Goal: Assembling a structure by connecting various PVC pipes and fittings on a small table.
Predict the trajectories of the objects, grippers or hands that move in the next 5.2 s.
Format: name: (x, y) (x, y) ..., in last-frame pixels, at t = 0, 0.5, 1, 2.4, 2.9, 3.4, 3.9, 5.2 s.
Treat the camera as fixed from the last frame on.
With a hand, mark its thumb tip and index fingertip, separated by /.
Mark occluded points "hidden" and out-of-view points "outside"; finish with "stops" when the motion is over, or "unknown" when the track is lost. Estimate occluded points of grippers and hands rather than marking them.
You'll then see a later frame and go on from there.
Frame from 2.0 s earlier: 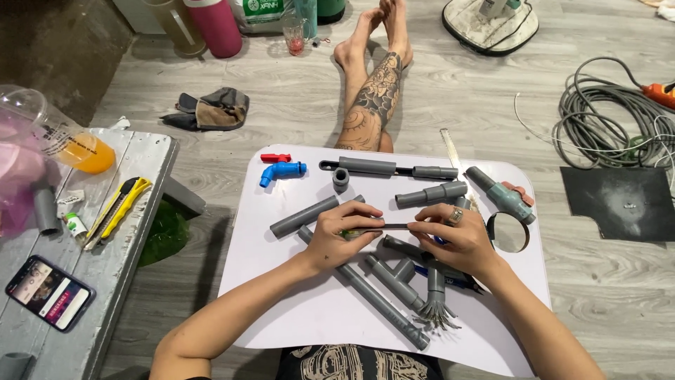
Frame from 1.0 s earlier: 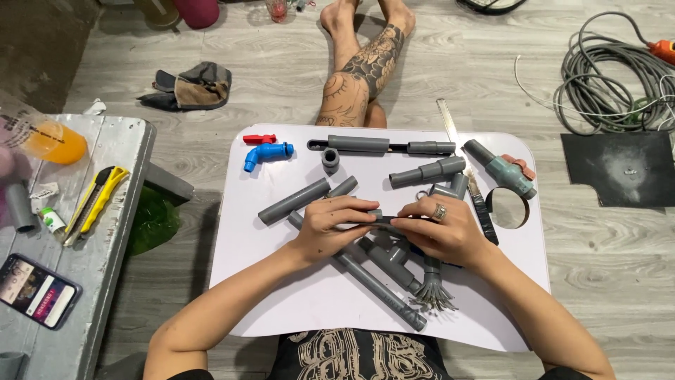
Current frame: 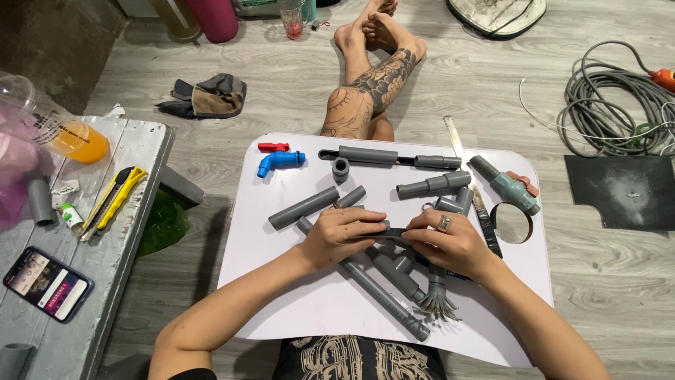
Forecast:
flat dark sanding file: (393, 232) (392, 229) (393, 230) (392, 234) (392, 232) (389, 233) (387, 223) (419, 173)
left hand: (376, 231)/(385, 226) (377, 232)/(383, 226) (376, 231)/(383, 224) (379, 233)/(387, 223) (378, 234)/(385, 224) (378, 232)/(384, 227) (376, 226)/(380, 218) (373, 216)/(375, 205)
right hand: (411, 230)/(409, 237) (410, 227)/(407, 233) (413, 224)/(410, 232) (409, 229)/(405, 236) (409, 230)/(406, 234) (405, 233)/(403, 234) (437, 205)/(434, 200) (455, 180)/(458, 177)

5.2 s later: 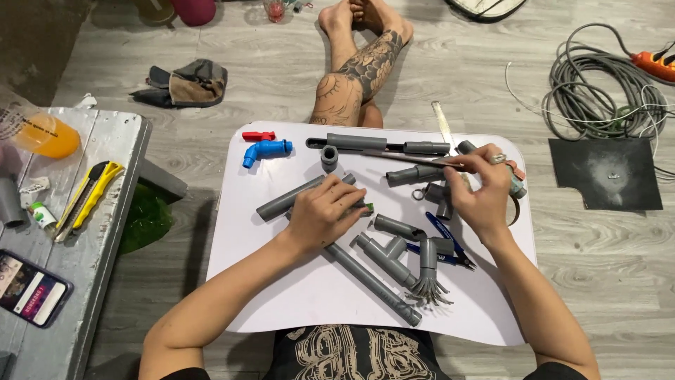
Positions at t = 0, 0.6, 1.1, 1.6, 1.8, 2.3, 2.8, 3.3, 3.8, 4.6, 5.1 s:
flat dark sanding file: (409, 159) (383, 163) (380, 164) (381, 159) (376, 153) (375, 160) stops
small saw with black handle: (446, 132) (446, 132) (446, 132) (446, 132) (446, 132) (446, 132) (446, 132) (446, 132) (446, 132) (446, 132) (481, 176)
left hand: (363, 204)/(364, 192) (372, 210)/(370, 197) (356, 186)/(350, 173) (352, 181)/(347, 171) (353, 183)/(347, 171) (353, 184)/(348, 171) (367, 201)/(365, 189) (380, 218)/(378, 207) (385, 232)/(378, 229) (368, 209)/(381, 203) (371, 211)/(378, 206)
right hand: (444, 166)/(448, 163) (431, 171)/(429, 159) (420, 188)/(414, 189) (414, 189)/(411, 186) (412, 193)/(406, 179) (402, 201)/(400, 174) (407, 199)/(402, 182) (397, 210)/(389, 202) (385, 233)/(384, 235) (472, 171)/(474, 148) (468, 197)/(469, 187)

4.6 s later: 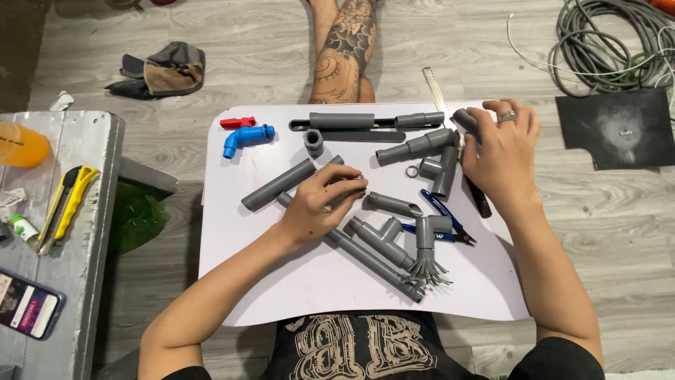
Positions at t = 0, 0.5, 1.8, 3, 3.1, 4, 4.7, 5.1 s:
small saw with black handle: (456, 142) (460, 149) (402, 145) (367, 197) (365, 195) (447, 159) (464, 132) (458, 135)
small gray PVC clip ring: hidden hidden (358, 183) (356, 193) (356, 192) (356, 182) (292, 149) (277, 158)
left hand: (357, 189)/(369, 182) (360, 190)/(366, 185) (366, 195)/(361, 174) (366, 203)/(365, 183) (363, 201)/(360, 184) (358, 194)/(359, 166) (295, 147)/(297, 135) (275, 164)/(279, 152)
right hand: (468, 137)/(468, 112) (465, 165)/(467, 155) (429, 176)/(431, 162) (396, 205)/(388, 192) (396, 204)/(389, 192) (447, 164)/(438, 149) (476, 152)/(475, 148) (473, 161)/(473, 151)

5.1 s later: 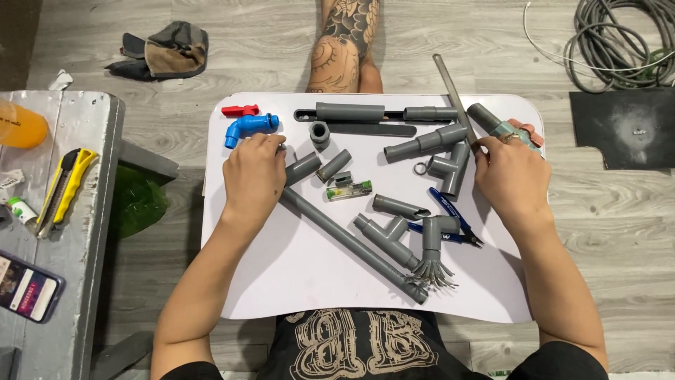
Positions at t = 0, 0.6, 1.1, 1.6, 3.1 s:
left hand: (278, 154)/(282, 141) (277, 143)/(277, 140) (292, 131)/(294, 127) (306, 144)/(326, 137) (367, 230)/(375, 217)
right hand: (481, 156)/(481, 146) (508, 127)/(493, 115) (486, 130)/(491, 104) (423, 155)/(419, 144) (496, 149)/(500, 112)

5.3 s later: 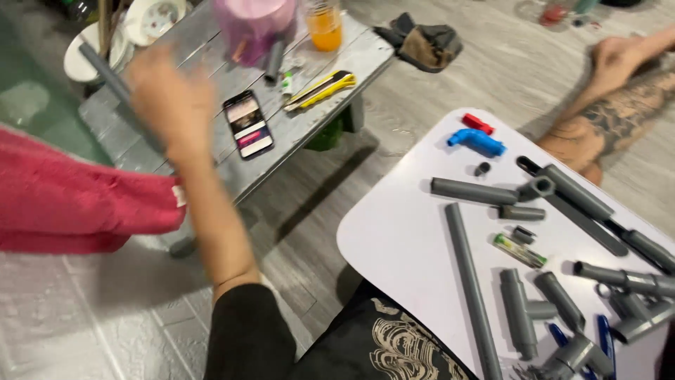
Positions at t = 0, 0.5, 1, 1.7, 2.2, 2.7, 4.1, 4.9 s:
straight gray PVC pipe: (105, 72) (135, 55) outside outside outside outside outside outside
gray PVC tee fitting: hidden (149, 96) (634, 299) (651, 340) (595, 279) (573, 295) (581, 225) (577, 289)
gray PVC tee fitting: hidden hidden (544, 202) (554, 228) (509, 194) (505, 214) hidden (503, 217)
left hand: (198, 67)/(173, 49) (162, 100)/(114, 86) (583, 279)/(639, 262) (588, 311)/(640, 291) (560, 263)/(578, 238) (556, 253)/(566, 249) (558, 232)/(559, 209) (548, 278)/(557, 255)

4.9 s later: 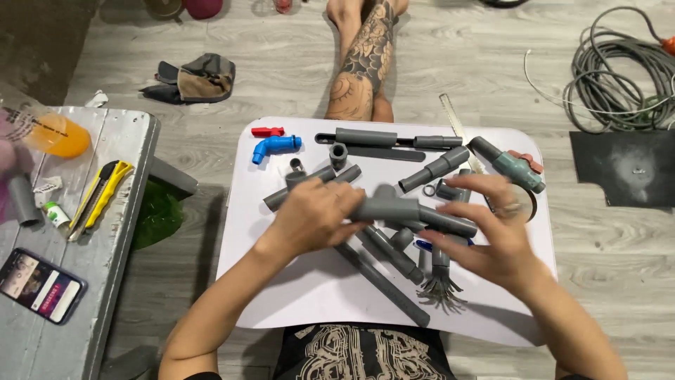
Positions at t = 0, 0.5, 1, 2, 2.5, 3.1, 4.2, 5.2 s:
gray PVC tee fitting: (385, 208) (402, 220) (453, 182) (455, 222) (453, 228) (454, 220) (419, 227) (397, 231)
gray PVC tee fitting: (306, 195) (323, 206) (342, 217) (375, 230) (367, 216) (363, 216) (336, 182) (326, 187)
left hand: (367, 214)/(356, 195) (375, 233)/(384, 201) (365, 243)/(381, 246) (356, 204)/(363, 208) (353, 209)/(357, 190) (354, 234)/(357, 196) (367, 220)/(367, 203) (368, 217)/(365, 180)
right hand: (425, 234)/(440, 211) (435, 220)/(412, 217) (447, 187)/(454, 167) (420, 226)/(418, 192) (420, 229)/(416, 198) (426, 230)/(438, 190) (411, 241)/(410, 213) (400, 247)/(391, 214)

